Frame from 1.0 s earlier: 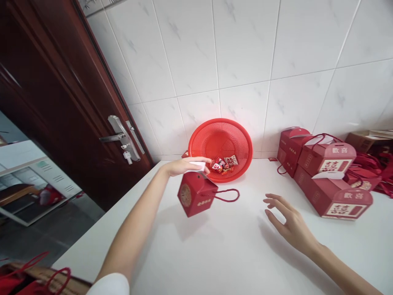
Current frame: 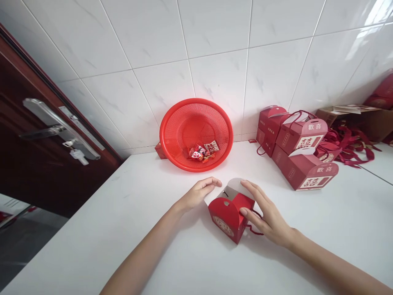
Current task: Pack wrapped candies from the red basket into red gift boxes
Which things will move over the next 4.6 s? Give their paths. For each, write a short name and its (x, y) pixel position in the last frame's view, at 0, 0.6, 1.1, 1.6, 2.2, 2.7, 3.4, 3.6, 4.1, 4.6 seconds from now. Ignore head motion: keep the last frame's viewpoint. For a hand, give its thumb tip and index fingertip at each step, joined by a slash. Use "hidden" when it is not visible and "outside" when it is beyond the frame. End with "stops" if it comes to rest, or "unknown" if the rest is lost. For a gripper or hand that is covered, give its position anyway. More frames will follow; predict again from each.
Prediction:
left hand: (217, 184)/(220, 187) (220, 214)/(222, 190) (230, 237)/(229, 187) (234, 237)/(229, 185) (211, 237)/(223, 187) (195, 170)/(192, 164) (192, 171)/(194, 169) (201, 167)/(205, 162) (201, 151)/(201, 151) (210, 150)/(208, 150)
right hand: (242, 207)/(239, 182) (241, 207)/(236, 184) (238, 191)/(239, 188) (247, 194)/(241, 183) (251, 228)/(235, 183) (252, 185)/(242, 185) (246, 188)/(243, 191) (244, 189)/(242, 193) (243, 190)/(242, 194) (241, 191)/(240, 196)

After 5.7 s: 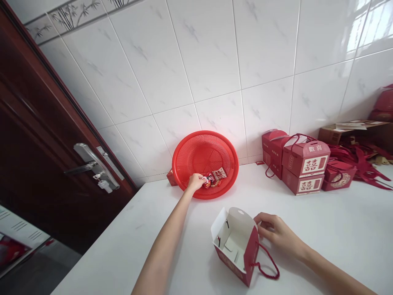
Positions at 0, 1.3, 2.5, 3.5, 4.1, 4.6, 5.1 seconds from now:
red and white cartoon snack packet: (207, 179) (221, 181) (226, 215) (232, 218) (230, 218) (230, 221) (230, 222)
small dark red candy with white emblem: hidden (196, 200) (214, 185) (214, 190) (212, 190) (211, 194) (210, 193)
left hand: (204, 172)/(203, 176) (201, 179)/(209, 183) (211, 188)/(213, 190) (212, 191)/(213, 201) (211, 188)/(218, 204) (213, 192)/(215, 208) (212, 194)/(213, 208)
right hand: (253, 226)/(252, 231) (228, 166)/(231, 170) (213, 186)/(224, 198) (218, 184)/(227, 200) (216, 186)/(224, 200) (216, 188)/(227, 202) (215, 190)/(222, 203)

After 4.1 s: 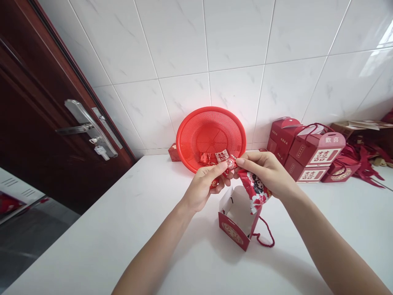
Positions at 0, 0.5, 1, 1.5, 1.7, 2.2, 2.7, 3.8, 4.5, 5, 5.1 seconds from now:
red and white cartoon snack packet: (256, 189) (255, 192) (256, 193) (257, 195) (258, 194) (280, 199) (248, 203) (264, 190) (259, 188) (260, 192) (260, 193)
small dark red candy with white emblem: (230, 164) (228, 167) (227, 167) (227, 168) (229, 167) (244, 181) (238, 214) stops
orange-red candy with gold lettering: (214, 184) (213, 186) (210, 186) (211, 182) (212, 181) (212, 177) (223, 180) (235, 167) (233, 168) (234, 172) (234, 172)
left hand: (228, 162)/(232, 179) (231, 165)/(229, 182) (230, 167)/(227, 182) (230, 169)/(227, 181) (232, 170)/(228, 182) (209, 165)/(221, 159) (222, 165)/(231, 159) (227, 164)/(232, 171) (230, 169)/(235, 168) (228, 167)/(236, 185) (228, 168)/(236, 185)
right hand: (236, 159)/(240, 175) (235, 161)/(243, 177) (235, 163)/(237, 178) (234, 164)/(238, 180) (232, 168)/(236, 178) (246, 177)/(254, 185) (228, 185)/(216, 183) (239, 168)/(235, 164) (237, 165)/(243, 177) (240, 161)/(261, 178) (240, 161)/(261, 178)

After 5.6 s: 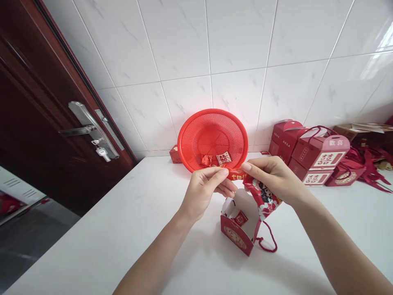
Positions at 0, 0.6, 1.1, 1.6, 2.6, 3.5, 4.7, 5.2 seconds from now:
left hand: (230, 169)/(235, 184) (231, 172)/(230, 168) (233, 174)/(226, 163) (241, 185)/(240, 174) (237, 175)/(236, 180) (234, 175)/(237, 174) (230, 171)/(234, 174) (233, 173)/(235, 178)
right hand: (241, 165)/(259, 184) (239, 173)/(237, 171) (238, 174)/(243, 179) (237, 181)/(244, 189) (235, 178)/(238, 186) (239, 179)/(243, 181) (237, 177)/(244, 183) (239, 178)/(245, 185)

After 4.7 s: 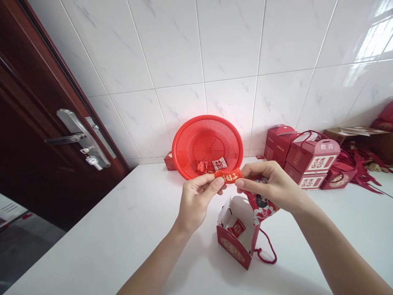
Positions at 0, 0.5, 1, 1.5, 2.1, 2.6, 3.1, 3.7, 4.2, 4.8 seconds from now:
red and white cartoon snack packet: (262, 202) (264, 204) (271, 198) (252, 187) (241, 180) (237, 174) (238, 174) (238, 178) (239, 192) (241, 193)
orange-red candy with gold lettering: (228, 175) (229, 178) (236, 187) (244, 239) stops
left hand: (225, 178)/(229, 181) (227, 180)/(231, 185) (233, 189)/(235, 188) (252, 205)/(254, 205) (229, 179)/(231, 181) (234, 185)/(233, 175) (239, 189)/(235, 171) (241, 194)/(234, 176) (235, 186)/(235, 179) (234, 183)/(235, 177)
right hand: (232, 184)/(240, 191) (234, 186)/(241, 192) (242, 176)/(250, 185) (241, 158)/(239, 166) (245, 167)/(245, 167) (245, 171)/(241, 165) (245, 171)/(241, 166) (245, 183)/(238, 170) (238, 181)/(236, 183) (242, 171)/(240, 183)

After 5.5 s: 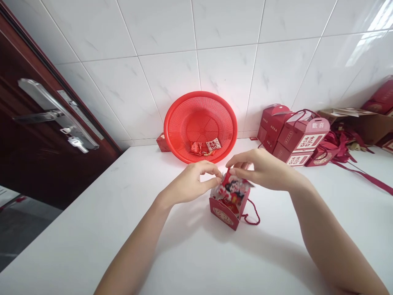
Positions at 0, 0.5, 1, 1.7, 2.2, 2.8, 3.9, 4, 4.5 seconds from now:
red gift box with cord handles: (229, 205) (230, 208) (226, 208) (226, 208) (225, 208) (224, 211) (222, 203) stops
red and white cartoon snack packet: (232, 188) (225, 197) (225, 197) (225, 197) hidden hidden hidden hidden hidden
left hand: (222, 178)/(224, 181) (222, 189)/(227, 188) (214, 191)/(211, 201) (228, 201)/(222, 184) (220, 199)/(218, 191) (220, 202)/(221, 196) (216, 196)/(207, 199) (218, 194)/(207, 199) (221, 188)/(209, 198)
right hand: (233, 169)/(228, 172) (235, 188)/(234, 190) (242, 193)/(241, 197) (242, 187)/(235, 182) (235, 192)/(234, 185) (242, 192)/(244, 192) (242, 201)/(236, 196) (241, 199)/(235, 193) (235, 195)/(229, 192)

